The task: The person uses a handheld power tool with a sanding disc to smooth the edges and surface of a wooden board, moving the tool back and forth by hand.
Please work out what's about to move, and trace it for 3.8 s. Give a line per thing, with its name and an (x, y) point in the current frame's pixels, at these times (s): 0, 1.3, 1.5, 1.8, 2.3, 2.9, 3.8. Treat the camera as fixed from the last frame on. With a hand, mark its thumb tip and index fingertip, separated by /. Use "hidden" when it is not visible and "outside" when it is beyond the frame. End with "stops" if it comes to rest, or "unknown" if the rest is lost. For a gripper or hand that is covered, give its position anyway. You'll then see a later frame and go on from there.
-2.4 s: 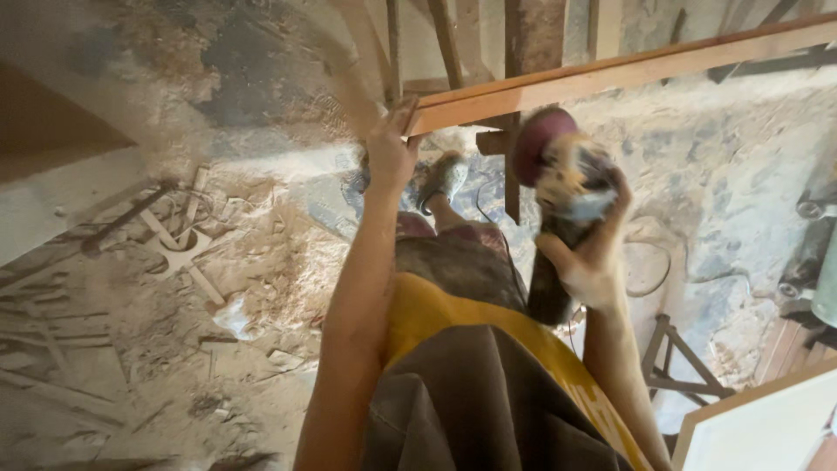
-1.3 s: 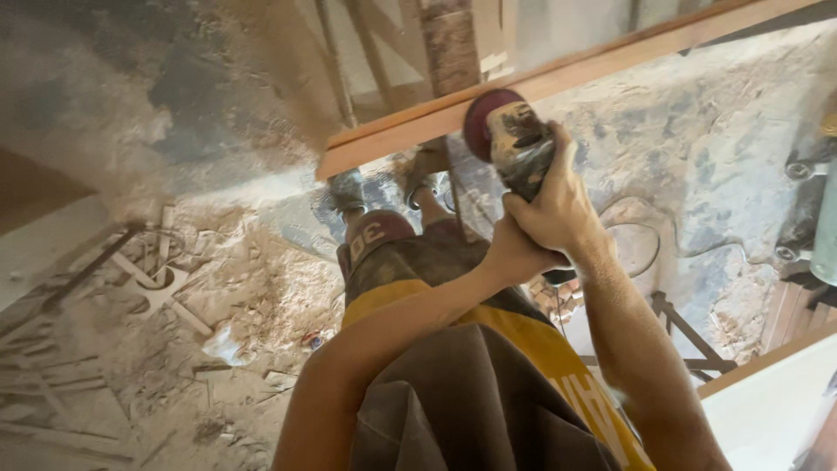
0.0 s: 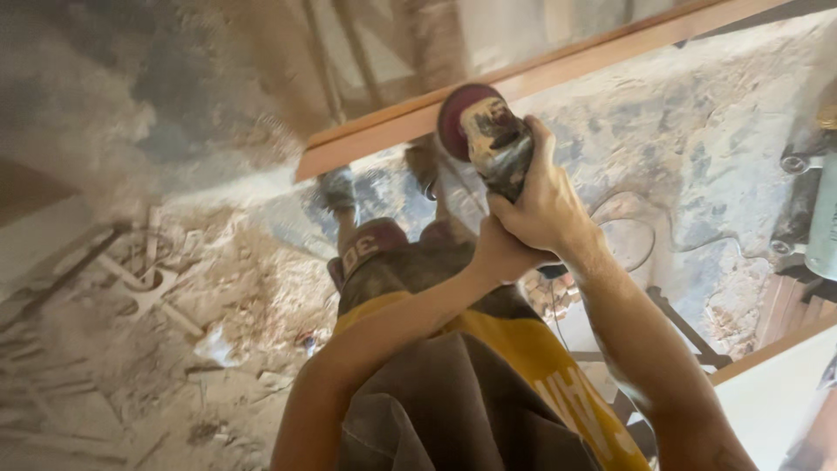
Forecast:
angle grinder with sanding disc: (504, 160) (594, 101) (557, 121) (607, 115) (727, 82) (754, 58) (729, 83)
left hand: (564, 254)/(542, 214) (645, 195)/(605, 139) (622, 211)/(596, 160) (666, 201)/(638, 158) (784, 166)/(739, 120) (789, 154)/(761, 97) (782, 167)/(744, 109)
right hand: (498, 189)/(539, 106) (587, 130)/(639, 47) (557, 154)/(595, 68) (603, 140)/(651, 58) (721, 105)/(779, 23) (738, 89)/(816, 10) (738, 113)/(784, 33)

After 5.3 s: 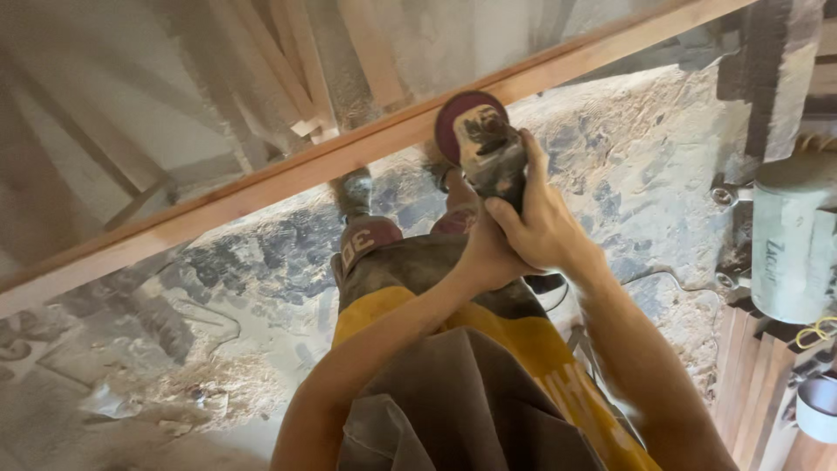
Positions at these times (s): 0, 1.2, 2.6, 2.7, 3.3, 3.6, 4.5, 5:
angle grinder with sanding disc: (497, 173) (548, 133) (633, 93) (611, 105) (758, 54) (756, 34) (720, 57) outside
left hand: (552, 261)/(528, 196) (607, 225)/(575, 158) (695, 177)/(658, 118) (681, 178)/(652, 131) (784, 154)/(730, 78) (789, 143)/(716, 75) (790, 145)/(726, 72) outside
right hand: (495, 200)/(529, 126) (551, 164)/(590, 89) (643, 124)/(676, 50) (622, 137)/(656, 51) (756, 81)/(817, 9) (749, 73)/(804, 7) (724, 88)/(773, 3) outside

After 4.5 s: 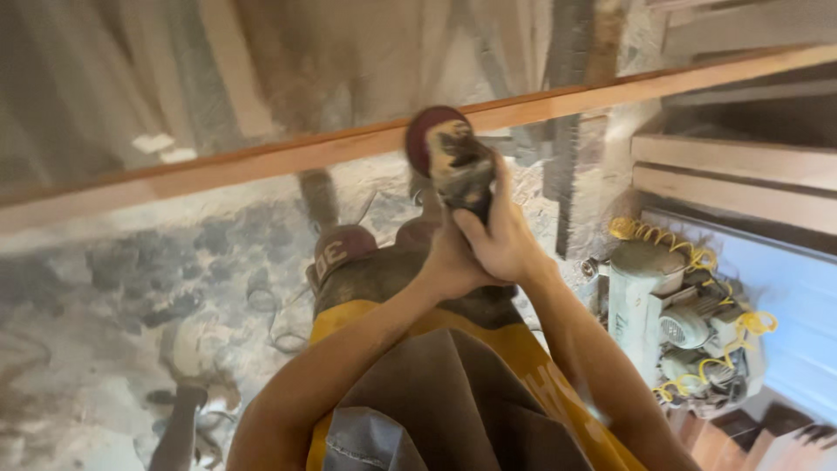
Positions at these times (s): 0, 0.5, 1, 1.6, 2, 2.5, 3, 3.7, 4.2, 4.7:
angle grinder with sanding disc: (464, 183) (632, 151) (605, 149) (558, 170) (657, 146) (547, 154) (654, 148) (734, 189) (692, 202) (569, 165)
long wooden board: (399, 136) (399, 136) (399, 136) (399, 136) (399, 136) (399, 136) (399, 136) (399, 136) (392, 148) (357, 162)
left hand: (516, 276)/(477, 196) (659, 238)/(632, 158) (618, 238)/(594, 161) (591, 250)/(569, 195) (670, 233)/(639, 152) (591, 230)/(576, 188) (660, 233)/(654, 175) (638, 224)/(646, 173) (481, 140)/(493, 116) (415, 156)/(419, 131)
right hand: (463, 213)/(501, 147) (631, 177)/(670, 130) (600, 176)/(661, 125) (565, 199)/(601, 143) (653, 168)/(700, 125) (557, 183)/(578, 129) (655, 167)/(701, 125) (712, 193)/(756, 181) (668, 218)/(735, 183) (560, 200)/(603, 147)

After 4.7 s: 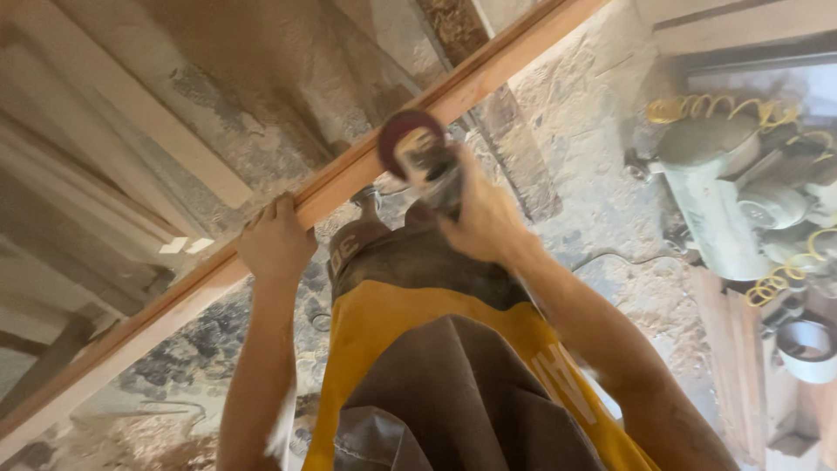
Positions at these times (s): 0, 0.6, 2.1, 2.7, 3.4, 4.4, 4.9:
angle grinder with sanding disc: (435, 177) (630, 62) (632, 56) (536, 109) (740, 2) (735, 32) (637, 237)
long wooden board: (333, 186) (385, 145) (381, 151) (380, 150) (419, 120) (418, 125) (311, 193)
left hand: (304, 221)/(292, 200) (295, 214)/(290, 207) (299, 208)/(289, 205) (294, 218)/(285, 206) (289, 211)/(280, 202) (296, 219)/(282, 218) (300, 210)/(272, 194)
right hand: (445, 214)/(463, 142) (609, 86)/outside (610, 80)/(680, 10) (535, 142)/(568, 73) outside outside (633, 230)/(681, 232)

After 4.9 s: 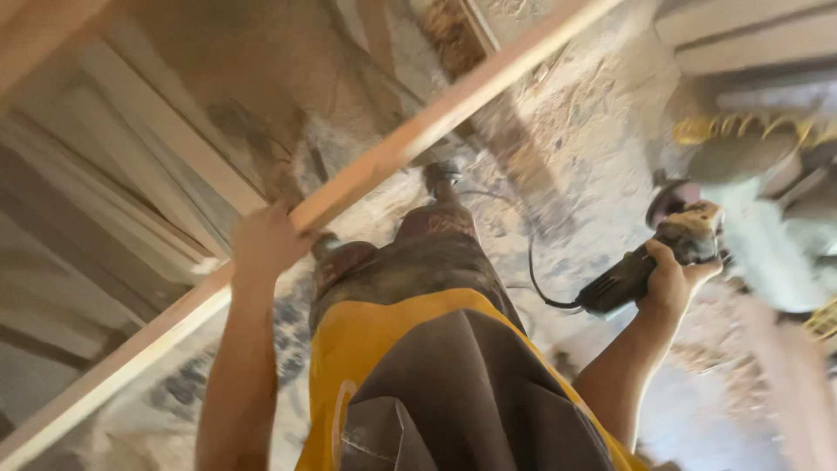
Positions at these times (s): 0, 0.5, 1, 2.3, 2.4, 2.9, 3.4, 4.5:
angle grinder with sanding disc: (660, 251) (513, 402) (503, 369) outside outside outside outside outside
long wooden board: (320, 207) (146, 307) (88, 293) outside outside outside outside outside
left hand: (315, 225)/(290, 211) (176, 302)/(140, 266) (129, 271)/(105, 235) outside outside outside outside outside
right hand: (655, 243)/(710, 246) (505, 398)/(549, 399) (491, 366)/(540, 363) outside/(194, 469) outside outside outside outside

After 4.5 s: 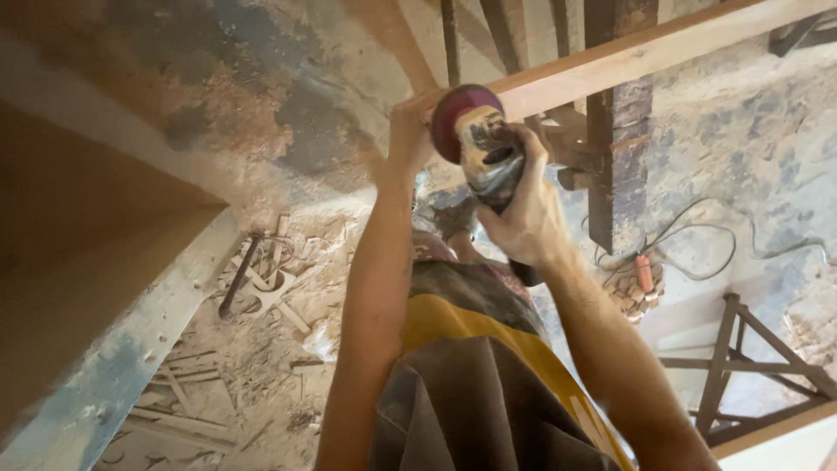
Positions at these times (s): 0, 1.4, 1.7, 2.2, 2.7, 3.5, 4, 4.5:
angle grinder with sanding disc: (494, 170) (626, 150) (539, 160) (517, 157) (665, 118) (695, 130) (579, 132) (740, 130)
long wooden board: (615, 63) (574, 81) (594, 76) (587, 77) (570, 82) (604, 72) (635, 68) (641, 77)
left hand: (452, 109)/(452, 93) (445, 111)/(447, 90) (439, 115)/(444, 92) (440, 119)/(438, 95) (440, 114)/(437, 95) (445, 117)/(435, 97) (435, 114)/(433, 96) (430, 123)/(423, 103)
right hand: (486, 202)/(526, 124) (602, 165)/(685, 118) (520, 192)/(586, 132) (514, 199)/(565, 134) (642, 131)/(724, 84) (673, 144)/(759, 99) (578, 167)/(628, 117) (729, 128)/(810, 101)

